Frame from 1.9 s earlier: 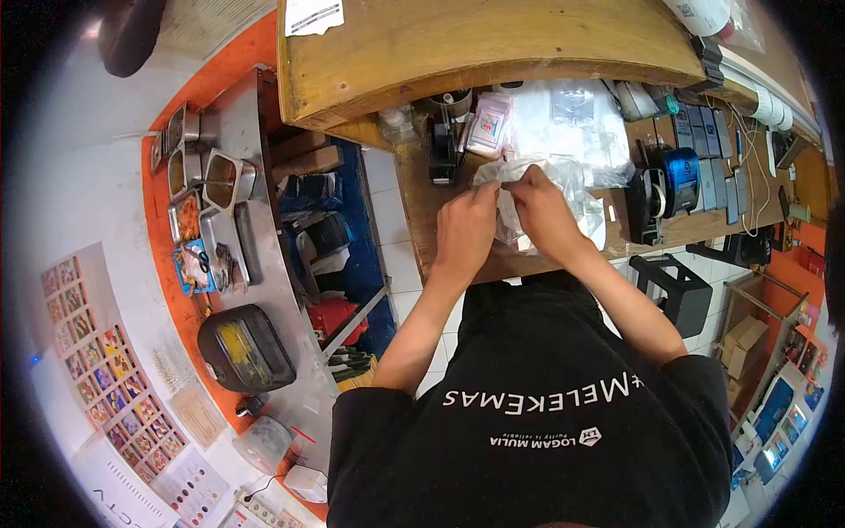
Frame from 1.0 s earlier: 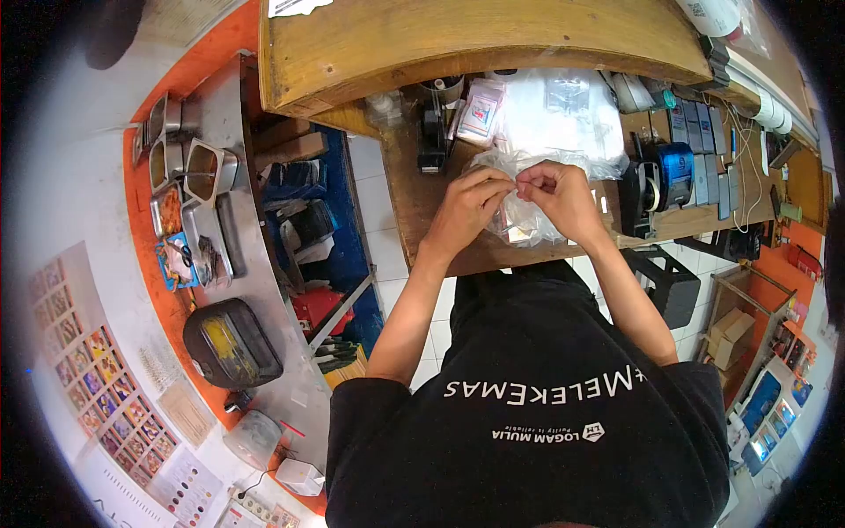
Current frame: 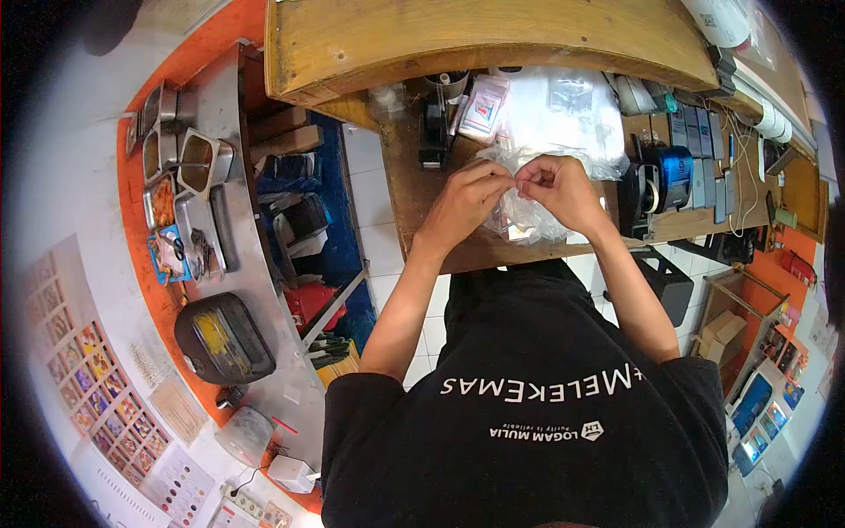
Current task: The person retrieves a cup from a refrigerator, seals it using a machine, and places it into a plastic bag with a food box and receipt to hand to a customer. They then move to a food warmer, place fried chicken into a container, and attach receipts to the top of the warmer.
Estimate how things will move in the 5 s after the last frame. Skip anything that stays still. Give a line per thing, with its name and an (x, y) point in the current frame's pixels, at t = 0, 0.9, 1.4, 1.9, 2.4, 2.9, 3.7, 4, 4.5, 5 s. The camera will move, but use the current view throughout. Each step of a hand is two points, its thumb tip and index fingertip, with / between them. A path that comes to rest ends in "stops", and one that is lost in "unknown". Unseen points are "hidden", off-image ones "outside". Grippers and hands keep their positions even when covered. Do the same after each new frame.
clear plastic bag with food box and drink cup: (522, 207) (530, 198) (532, 197) (532, 197) (532, 197) (532, 197) (532, 204) (488, 357) hidden hidden
long white order receipt: outside outside (665, 290) (624, 265) (641, 272) (627, 270) (527, 274) hidden hidden hidden
left hand: (505, 191)/(512, 182) (483, 192)/(481, 180) (644, 301)/(668, 247) (635, 255)/(630, 247) (647, 251)/(645, 251) (610, 252)/(605, 248) (439, 246)/(429, 233) (358, 227)/(351, 221) (397, 207)/(382, 204) (393, 208)/(383, 207)
right hand: (524, 186)/(521, 182) outside (651, 289)/(655, 262) (647, 229)/(643, 236) (639, 286)/(637, 290) (646, 285)/(643, 285) (541, 201)/(531, 194) unknown

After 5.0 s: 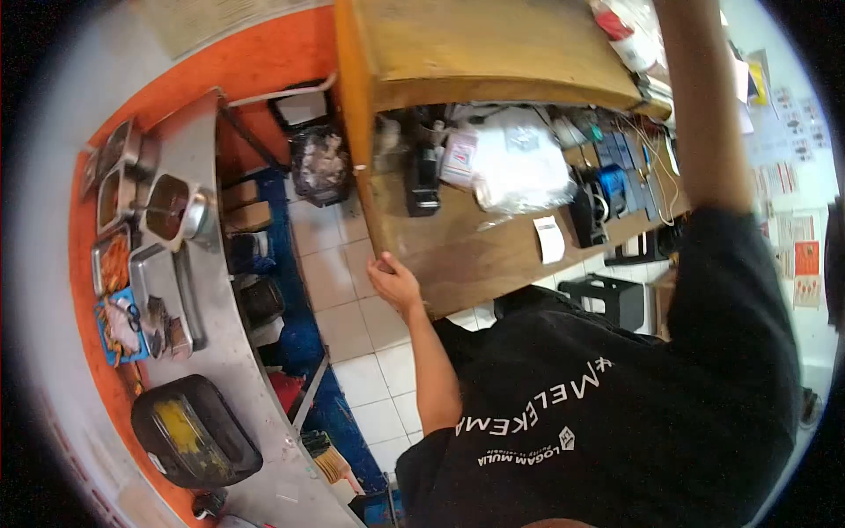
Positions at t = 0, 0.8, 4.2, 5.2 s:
small white paper slip: (549, 239) (548, 265) hidden hidden
left hand: (388, 254)/(373, 258) (533, 277)/(530, 239) (535, 479)/(533, 475) outside
right hand: outside (555, 267)/(543, 248) (433, 518)/(429, 516) outside

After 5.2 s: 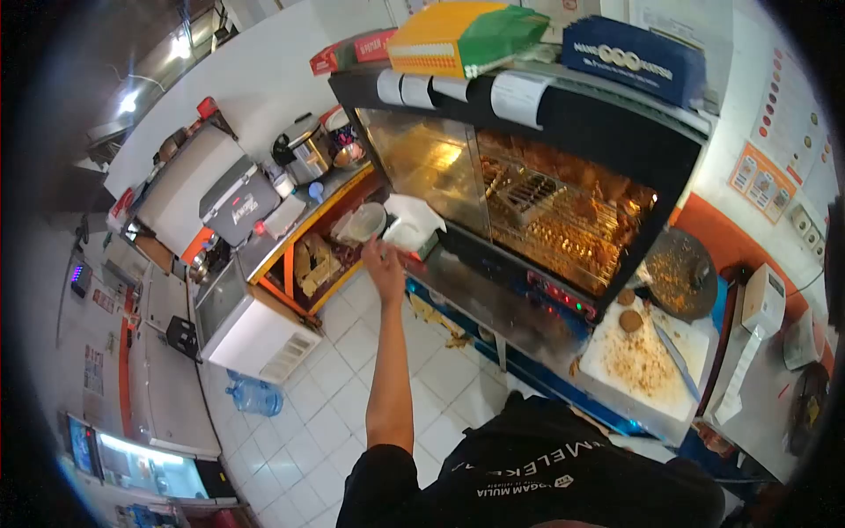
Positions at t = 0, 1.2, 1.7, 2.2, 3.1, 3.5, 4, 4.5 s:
open white paper food box: (411, 227) (407, 224) (468, 266) (553, 317) (563, 328) stops
white printed order ticket: (450, 87) (450, 87) (450, 87) (450, 87) (468, 92) (587, 102) (615, 116) (615, 116)
white printed order ticket: (519, 99) (519, 99) (519, 99) (519, 99) (638, 134) (664, 150) (667, 151) (674, 151)
left hand: (390, 246)/(377, 236) (422, 239)/(417, 234) (474, 303)/(479, 289) (433, 283)/(438, 278) (501, 101)/(480, 68) (590, 136)/(607, 90) (547, 150)/(558, 124) (444, 86)/(424, 66)
right hand: (602, 452)/(601, 452) (506, 383)/(511, 381) (502, 394)/(511, 393) (531, 320)/(538, 321) (644, 139)/(648, 108) (683, 171)/(680, 127) (690, 185)/(690, 144) (668, 282)/(666, 280)

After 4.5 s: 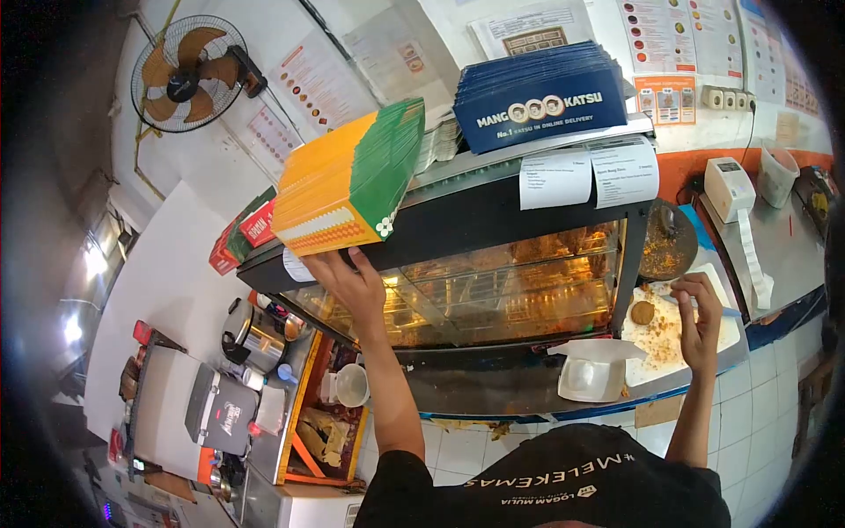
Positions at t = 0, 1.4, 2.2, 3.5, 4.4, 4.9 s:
white printed order ticket: (296, 267) (340, 263) (423, 227) stops
white printed order ticket: (321, 264) (491, 204) stops
left hand: (355, 245)/(321, 231) (356, 252)/(320, 230) (485, 391)/(481, 394) unknown
right hand: (681, 293)/(676, 290) (661, 310)/(659, 313) (591, 388)/(602, 398) (601, 493)/(600, 483) (612, 467)/(612, 479) (618, 469)/(612, 474)

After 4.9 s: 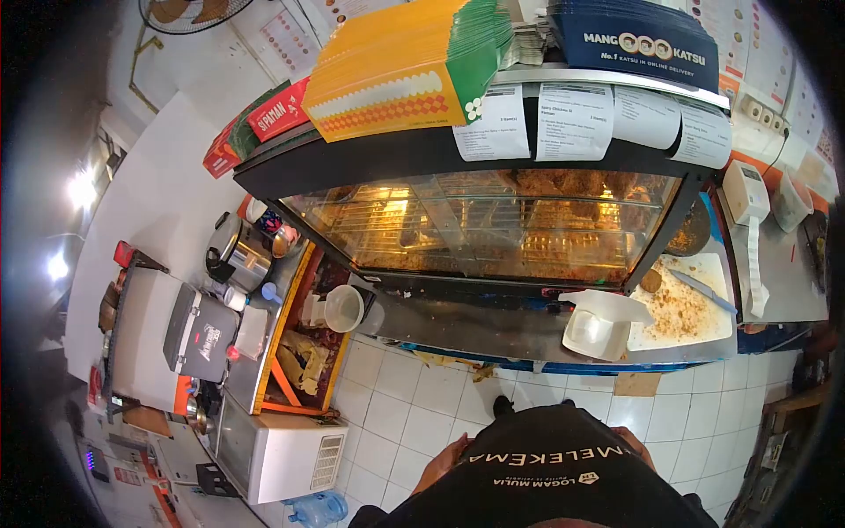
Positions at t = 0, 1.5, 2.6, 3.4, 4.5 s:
right hand: (606, 432)/(599, 437) (620, 445)/(606, 437) (606, 414)/(600, 415) (601, 406)/(600, 404) (602, 396)/(600, 393)

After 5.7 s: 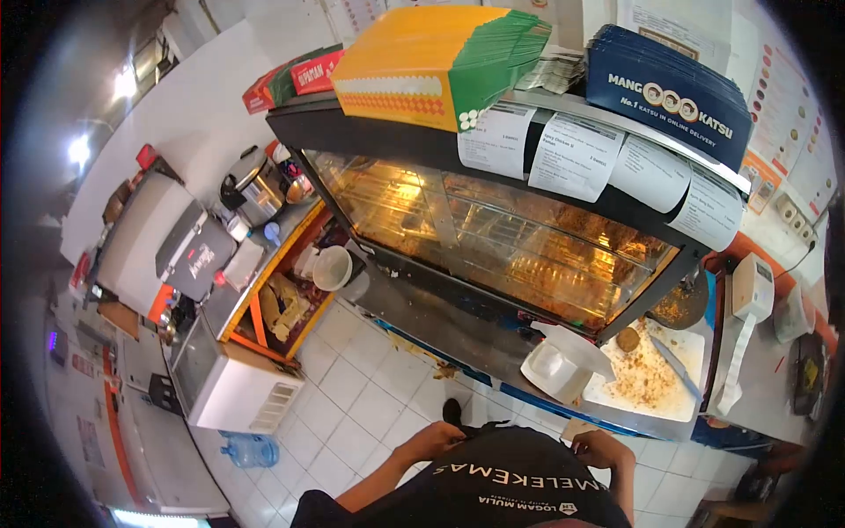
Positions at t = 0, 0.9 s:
left hand: (463, 448)/(466, 443) (434, 468)/(433, 465)
right hand: (577, 458)/(574, 453) (537, 468)/(531, 459)

